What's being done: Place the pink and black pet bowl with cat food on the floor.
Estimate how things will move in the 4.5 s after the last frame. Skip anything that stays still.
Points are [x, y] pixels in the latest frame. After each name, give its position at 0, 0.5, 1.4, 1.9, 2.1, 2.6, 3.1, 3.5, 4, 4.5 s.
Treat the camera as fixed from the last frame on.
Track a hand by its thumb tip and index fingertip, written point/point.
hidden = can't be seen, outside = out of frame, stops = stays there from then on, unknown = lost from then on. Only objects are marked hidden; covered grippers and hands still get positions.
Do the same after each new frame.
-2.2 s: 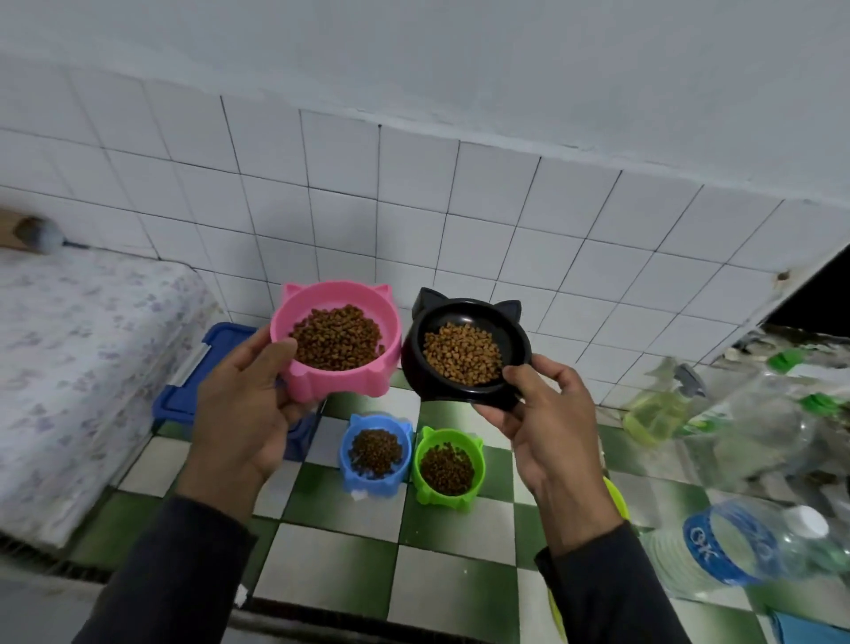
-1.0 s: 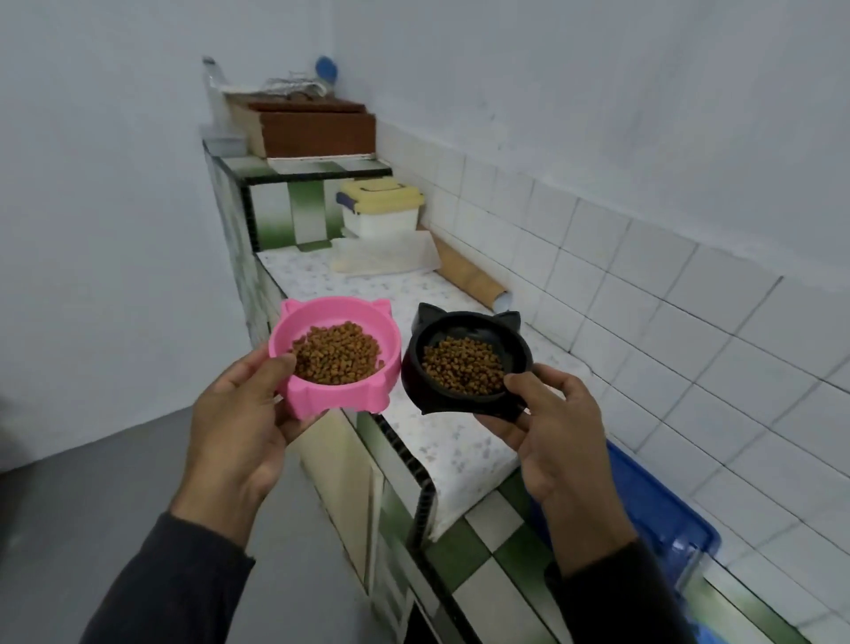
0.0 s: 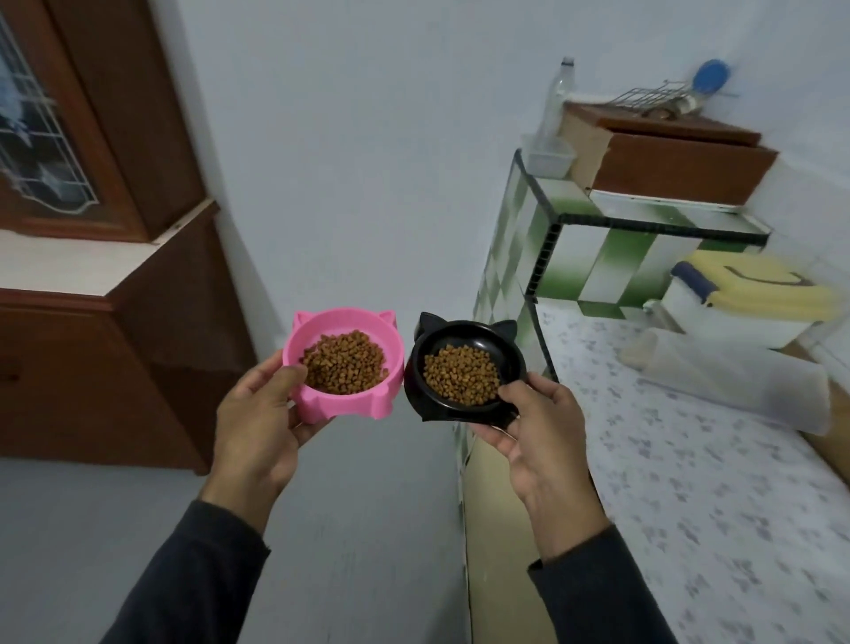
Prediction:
pink cat-ear pet bowl: [344, 361] [354, 312] [355, 281] [363, 311] [365, 330] [366, 373] [367, 393] [364, 401] stops
black cat-ear pet bowl: [465, 370] [442, 313] [412, 284] [410, 310] [407, 329] [402, 370] [402, 392] [404, 401] [405, 406] [406, 408]
left hand: [299, 369]/[298, 348] [323, 317]/[320, 301] [338, 283]/[333, 274] [349, 314]/[342, 305] [352, 333]/[346, 325] [356, 377]/[349, 370] [357, 397]/[351, 390] [356, 405]/[349, 398] stops
right hand: [498, 393]/[517, 373] [465, 324]/[480, 310] [425, 292]/[439, 280] [421, 318]/[432, 307] [417, 337]/[428, 328] [410, 378]/[419, 369] [410, 400]/[417, 392] [411, 408]/[418, 400] [413, 411]/[419, 405] [418, 409]/[422, 408]

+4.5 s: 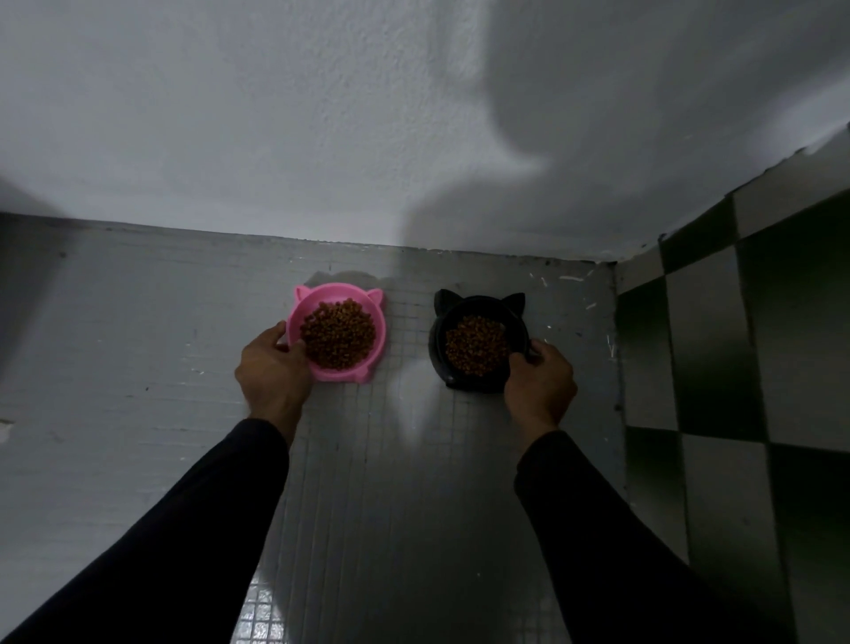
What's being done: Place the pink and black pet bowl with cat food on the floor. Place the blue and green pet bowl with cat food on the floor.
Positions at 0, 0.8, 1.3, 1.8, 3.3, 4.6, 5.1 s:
left hand: [300, 336]/[292, 323] [307, 343]/[284, 339] [316, 386]/[305, 383] unknown
right hand: [521, 354]/[530, 343] [519, 361]/[525, 350] [501, 420]/[513, 412] unknown

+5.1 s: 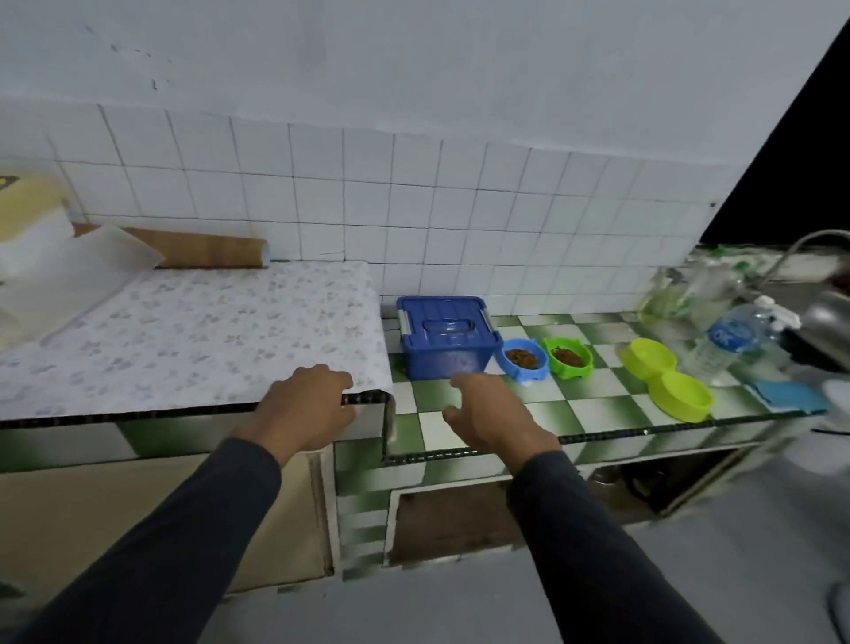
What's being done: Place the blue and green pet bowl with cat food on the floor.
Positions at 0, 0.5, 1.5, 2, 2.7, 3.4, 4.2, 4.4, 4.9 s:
blue cat-ear pet bowl: [522, 360] [522, 360] [522, 360] [522, 360] [522, 360] [521, 360] [519, 361] [521, 359] [532, 338]
green cat-ear pet bowl: [568, 357] [568, 357] [568, 357] [568, 357] [568, 357] [567, 356] [568, 353] [568, 351] [583, 329]
left hand: [357, 404]/[349, 384] [494, 400]/[487, 376] [553, 340]/[547, 332] [548, 331]/[538, 325] [529, 354]/[518, 345] [517, 361]/[512, 356] [517, 362]/[507, 355] [519, 358]/[510, 348] [533, 334]/[518, 324]
right hand: [450, 406]/[454, 389] [581, 428]/[586, 419] [613, 361]/[618, 356] [605, 337]/[602, 332] [593, 355]/[590, 349] [585, 360]/[589, 353] [586, 358]/[588, 351] [587, 355]/[587, 346] [600, 329]/[598, 320]

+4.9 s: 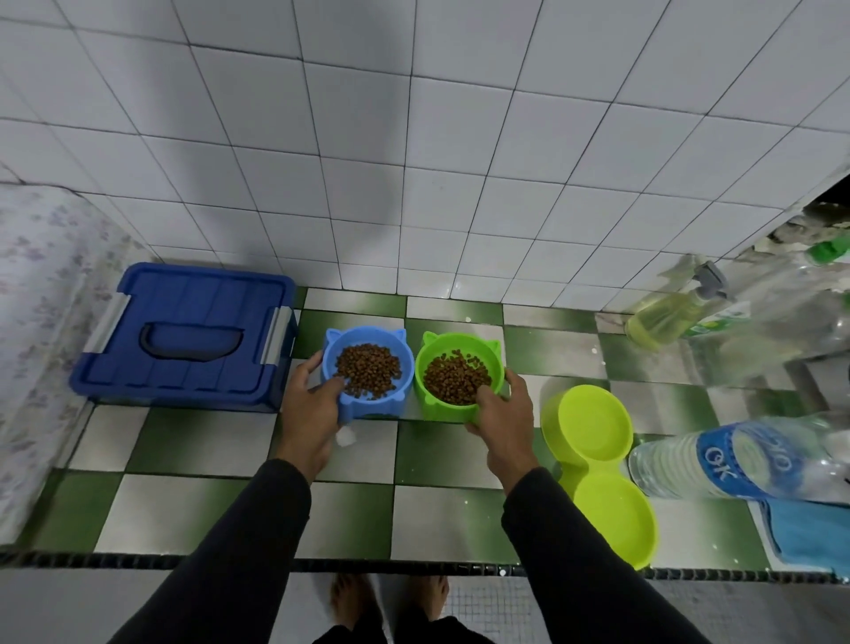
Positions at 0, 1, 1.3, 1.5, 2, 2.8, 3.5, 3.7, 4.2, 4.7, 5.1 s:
blue cat-ear pet bowl: [368, 370] [300, 284] [170, 304] [5, 339] outside hidden hidden hidden hidden outside outside
green cat-ear pet bowl: [458, 376] [436, 268] [335, 259] [219, 267] outside outside outside outside outside outside outside
left hand: [347, 378]/[331, 350] [251, 299]/[234, 266] [110, 330]/[80, 294] outside outside unknown
right hand: [480, 390]/[490, 365] [477, 276]/[489, 241] [371, 263]/[384, 224] [250, 270]/[260, 225] outside outside outside outside outside outside outside

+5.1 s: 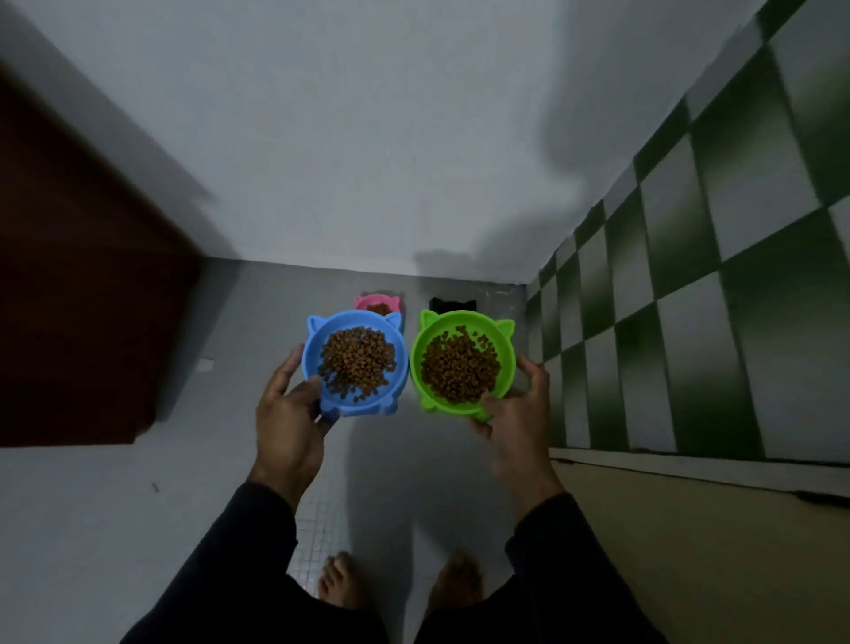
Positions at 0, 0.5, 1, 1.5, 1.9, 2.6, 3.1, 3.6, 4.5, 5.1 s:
blue cat-ear pet bowl: [356, 361] [369, 373] [376, 379] [376, 390] [373, 390] stops
green cat-ear pet bowl: [462, 363] [437, 375] [435, 384] [446, 392] [447, 393] stops
left hand: [323, 380]/[310, 345] [348, 385]/[337, 362] [357, 389]/[348, 369] [360, 397]/[351, 378] [359, 394]/[347, 382] [351, 397]/[348, 389] [351, 396]/[348, 388] [364, 407]/[350, 398] [364, 432]/[351, 401] [363, 349]/[341, 282]
right hand: [480, 402]/[511, 351] [448, 399]/[468, 369] [447, 406]/[460, 379] [459, 411]/[472, 387] [460, 406]/[471, 390] [471, 402]/[467, 397] [473, 406]/[467, 400] [458, 413]/[483, 398] [473, 438]/[476, 431] [767, 374]/[717, 335]

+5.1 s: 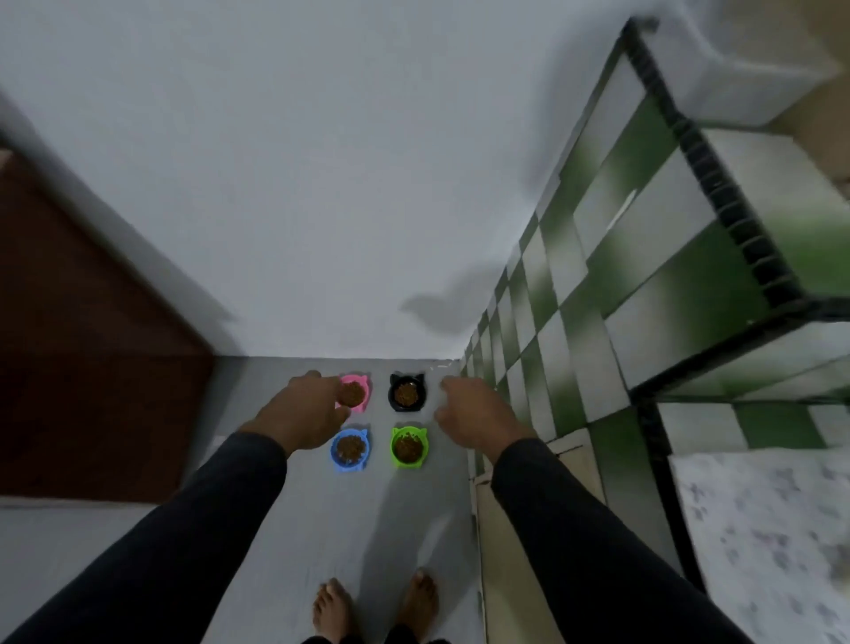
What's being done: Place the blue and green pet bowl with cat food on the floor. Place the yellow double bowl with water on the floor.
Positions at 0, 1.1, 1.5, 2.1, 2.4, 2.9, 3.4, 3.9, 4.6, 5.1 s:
left hand: [348, 407]/[340, 387] [423, 437]/[437, 378] outside/[582, 601] outside unknown
right hand: [443, 404]/[445, 395] [559, 539]/[578, 521] outside unknown

